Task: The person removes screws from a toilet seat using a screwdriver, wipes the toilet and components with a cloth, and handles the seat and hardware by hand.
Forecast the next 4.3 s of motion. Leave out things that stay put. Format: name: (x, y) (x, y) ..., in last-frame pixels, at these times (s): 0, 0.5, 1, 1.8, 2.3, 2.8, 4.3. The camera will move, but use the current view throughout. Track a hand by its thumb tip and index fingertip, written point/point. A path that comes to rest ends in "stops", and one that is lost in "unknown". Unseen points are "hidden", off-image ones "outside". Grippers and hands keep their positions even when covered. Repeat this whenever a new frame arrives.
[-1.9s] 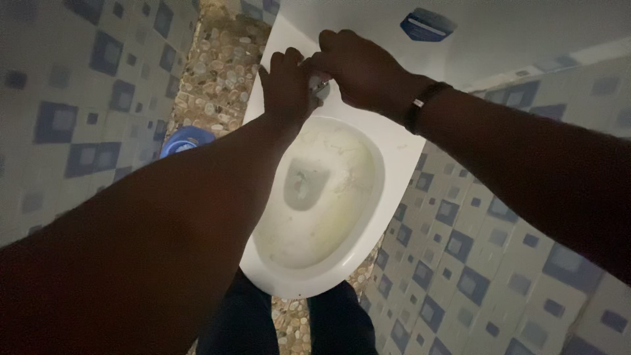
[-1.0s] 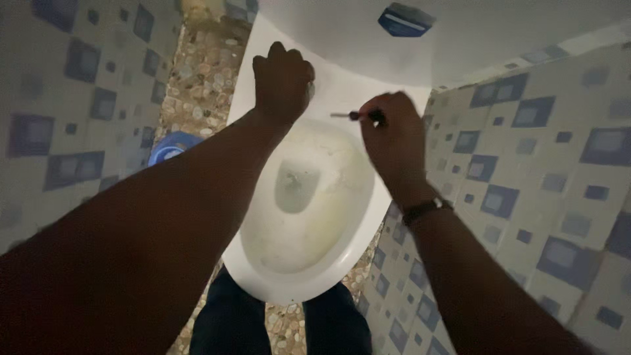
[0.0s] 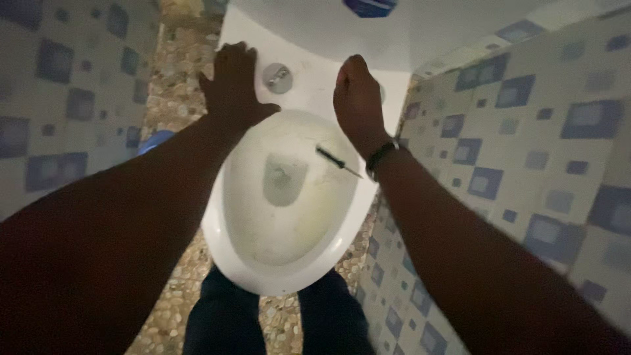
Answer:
left hand: (277, 108)/(253, 50) (227, 98)/(197, 57) (179, 98)/(162, 78) (158, 113)/(163, 112) (240, 165)/(203, 141) (237, 178)/(215, 153) (229, 178)/(199, 147)
right hand: (348, 74)/(347, 81) (413, 147)/(414, 156) (418, 140)/(421, 135) (450, 131)/(428, 122) (363, 184)/(383, 176) (360, 186)/(378, 185) (361, 186)/(381, 172)

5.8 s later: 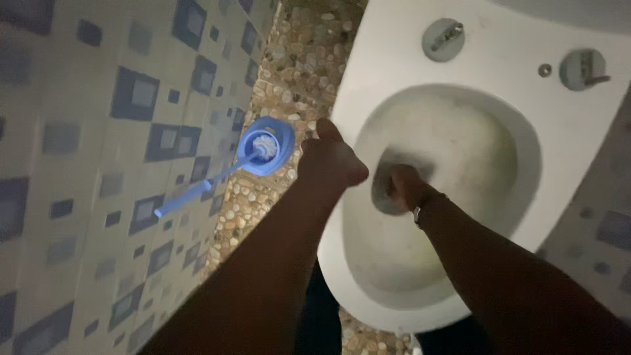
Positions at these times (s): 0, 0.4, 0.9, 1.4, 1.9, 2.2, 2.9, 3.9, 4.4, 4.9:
black-handled screwdriver: hidden hidden hidden (404, 180) (498, 128) (586, 16) outside (514, 2) outside outside
right hand: (388, 179)/(386, 182) (384, 183)/(386, 187) (381, 190)/(384, 191) (408, 188)/(409, 191) (481, 135)/(478, 147) outside/(611, 2) outside outside outside outside

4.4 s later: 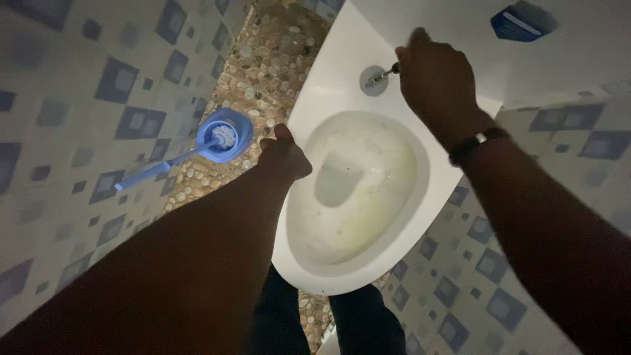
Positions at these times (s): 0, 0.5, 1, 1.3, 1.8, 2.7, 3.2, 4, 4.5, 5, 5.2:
left hand: (300, 165)/(276, 137) (303, 168)/(276, 134) (302, 163)/(275, 134) (301, 164)/(275, 134) (300, 166)/(279, 139) (384, 82)/(379, 66) (382, 67)/(373, 70) (391, 64)/(378, 65) (382, 70)/(379, 68) (394, 66)/(387, 66) (396, 62)/(377, 66)
right hand: (401, 55)/(416, 57) (397, 62)/(404, 53) (401, 69)/(411, 55) (405, 67)/(409, 55) (397, 65)/(406, 57) (397, 58)/(393, 47) (404, 60)/(402, 37) (398, 61)/(396, 36) (412, 55)/(407, 39) (409, 59)/(401, 45) (402, 57)/(407, 34)

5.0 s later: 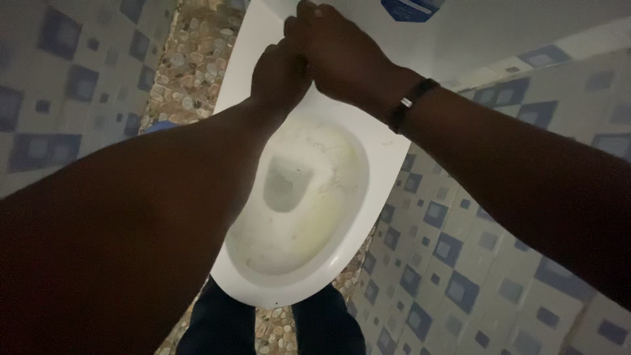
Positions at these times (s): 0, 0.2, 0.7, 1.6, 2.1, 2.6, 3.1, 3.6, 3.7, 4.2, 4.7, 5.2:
left hand: (309, 59)/(304, 60) (310, 55)/(293, 62) (300, 68)/(297, 68) (305, 65)/(299, 59) (308, 63)/(295, 66) (299, 67)/(296, 65) (304, 66)/(298, 63) (308, 62)/(294, 68) (306, 65)/(296, 64) (301, 72)/(295, 62) (301, 63)/(298, 60) (303, 66)/(298, 58)
right hand: (310, 51)/(297, 36) (305, 50)/(305, 24) (306, 47)/(298, 29) (300, 53)/(297, 39) (294, 52)/(299, 28) (307, 44)/(306, 17) (302, 47)/(294, 24) (300, 54)/(296, 30) (303, 52)/(296, 26) (302, 49)/(292, 20) (301, 40)/(301, 31) (296, 50)/(288, 32)

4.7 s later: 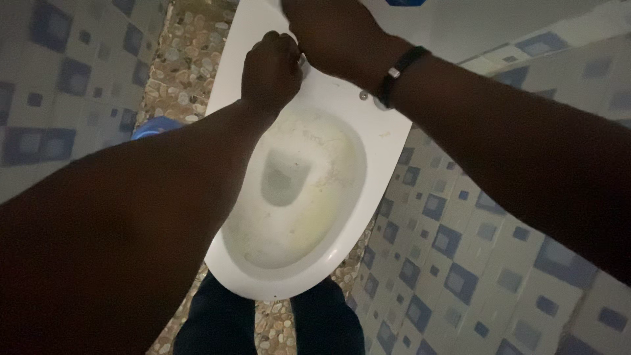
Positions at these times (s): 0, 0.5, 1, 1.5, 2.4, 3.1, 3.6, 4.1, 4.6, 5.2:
black-handled screwdriver: hidden hidden hidden hidden hidden hidden (336, 64) (294, 48) (292, 52) (286, 56)
left hand: (298, 52)/(294, 49) (300, 55)/(294, 47) (303, 52)/(293, 52) (302, 56)/(297, 53) (304, 50)/(292, 52) (304, 51)/(291, 54) (299, 86)/(282, 68) (257, 138)/(201, 76) (238, 133)/(206, 77) (238, 139)/(211, 82)
right hand: (297, 27)/(297, 18) (291, 37)/(283, 18) (298, 42)/(292, 12) (299, 34)/(290, 18) (290, 34)/(289, 18) (301, 26)/(296, 17) (333, 82)/(338, 89) (293, 51)/(308, 60) (290, 61)/(309, 65) (300, 62)/(303, 57)

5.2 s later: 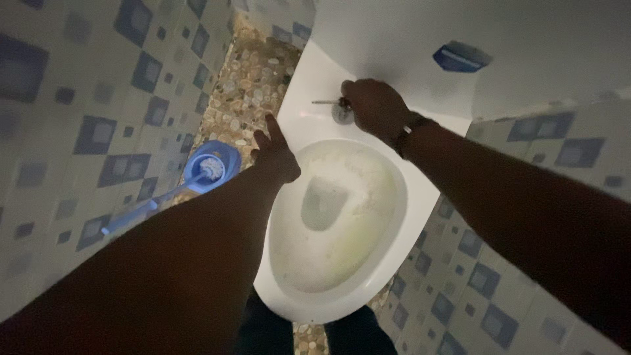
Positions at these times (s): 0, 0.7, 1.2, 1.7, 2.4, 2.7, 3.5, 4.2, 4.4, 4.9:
black-handled screwdriver: (339, 102) (337, 108) (356, 107) (422, 211) (559, 217) (614, 212) hidden hidden hidden hidden
left hand: (289, 169)/(269, 119) (286, 166)/(269, 122) (287, 167)/(268, 120) (595, 44)/outside outside outside unknown
right hand: (351, 107)/(354, 103) (352, 111)/(356, 110) (356, 119)/(366, 120) (408, 211)/(412, 225) (533, 217)/(507, 220) (585, 208)/(551, 221) unknown

